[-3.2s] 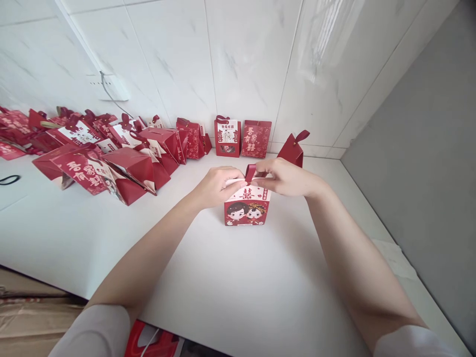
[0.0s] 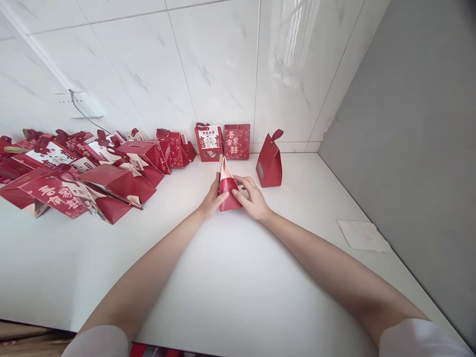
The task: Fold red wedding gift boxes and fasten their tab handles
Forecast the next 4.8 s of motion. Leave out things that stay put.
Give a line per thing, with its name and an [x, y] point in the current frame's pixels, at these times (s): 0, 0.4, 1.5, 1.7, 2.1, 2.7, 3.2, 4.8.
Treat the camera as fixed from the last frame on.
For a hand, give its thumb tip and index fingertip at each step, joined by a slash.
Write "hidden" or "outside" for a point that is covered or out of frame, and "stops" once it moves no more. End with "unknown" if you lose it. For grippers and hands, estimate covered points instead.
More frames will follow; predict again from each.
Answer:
red gift box with two cartoon faces: [228, 188] [225, 187] [231, 177] [231, 173] [232, 175] [233, 176] [234, 177] [227, 195]
left hand: [227, 190]/[230, 174] [219, 188]/[231, 176] [219, 188]/[222, 189] [217, 191]/[217, 198] [219, 195]/[217, 203] [219, 199]/[215, 203] [218, 202]/[216, 205] [213, 183]/[215, 175]
right hand: [234, 192]/[231, 177] [230, 200]/[231, 176] [232, 191]/[242, 172] [235, 184]/[243, 172] [237, 186]/[239, 175] [234, 192]/[242, 173] [236, 194]/[242, 172] [244, 178]/[245, 169]

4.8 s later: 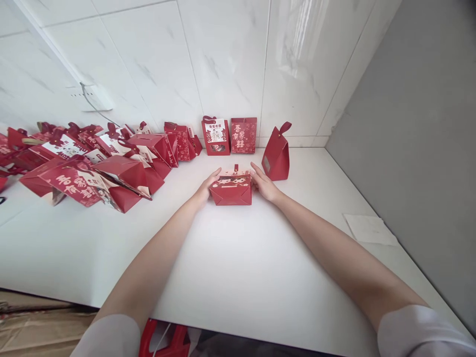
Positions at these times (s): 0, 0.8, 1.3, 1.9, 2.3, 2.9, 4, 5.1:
red gift box with two cartoon faces: [232, 187] [233, 189] [233, 188] [233, 189] [233, 189] [233, 189] [230, 176] [231, 173]
left hand: [220, 174]/[220, 168] [226, 182]/[229, 173] [226, 180]/[231, 178] [226, 179]/[231, 178] [226, 180]/[231, 178] [226, 179]/[231, 178] [222, 181]/[211, 163] [233, 192]/[227, 165]
right hand: [250, 171]/[250, 162] [236, 197]/[233, 178] [235, 200]/[232, 182] [235, 198]/[232, 182] [235, 198]/[231, 182] [235, 198]/[231, 181] [234, 194]/[226, 183] [239, 191]/[239, 179]

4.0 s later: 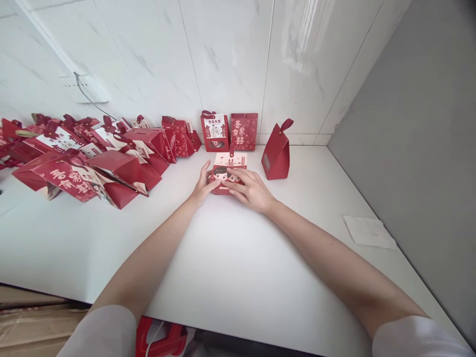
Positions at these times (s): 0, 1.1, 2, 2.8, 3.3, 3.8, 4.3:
left hand: [220, 180]/[209, 161] [230, 191]/[225, 163] [219, 178]/[221, 169] [214, 172]/[217, 160] [209, 167]/[209, 160] [209, 167]/[214, 163] [209, 167]/[214, 164]
right hand: [231, 194]/[224, 182] [237, 190]/[237, 177] [243, 185]/[238, 185] [245, 171]/[246, 161] [238, 184]/[236, 177] [238, 190]/[239, 178] [238, 190]/[239, 178]

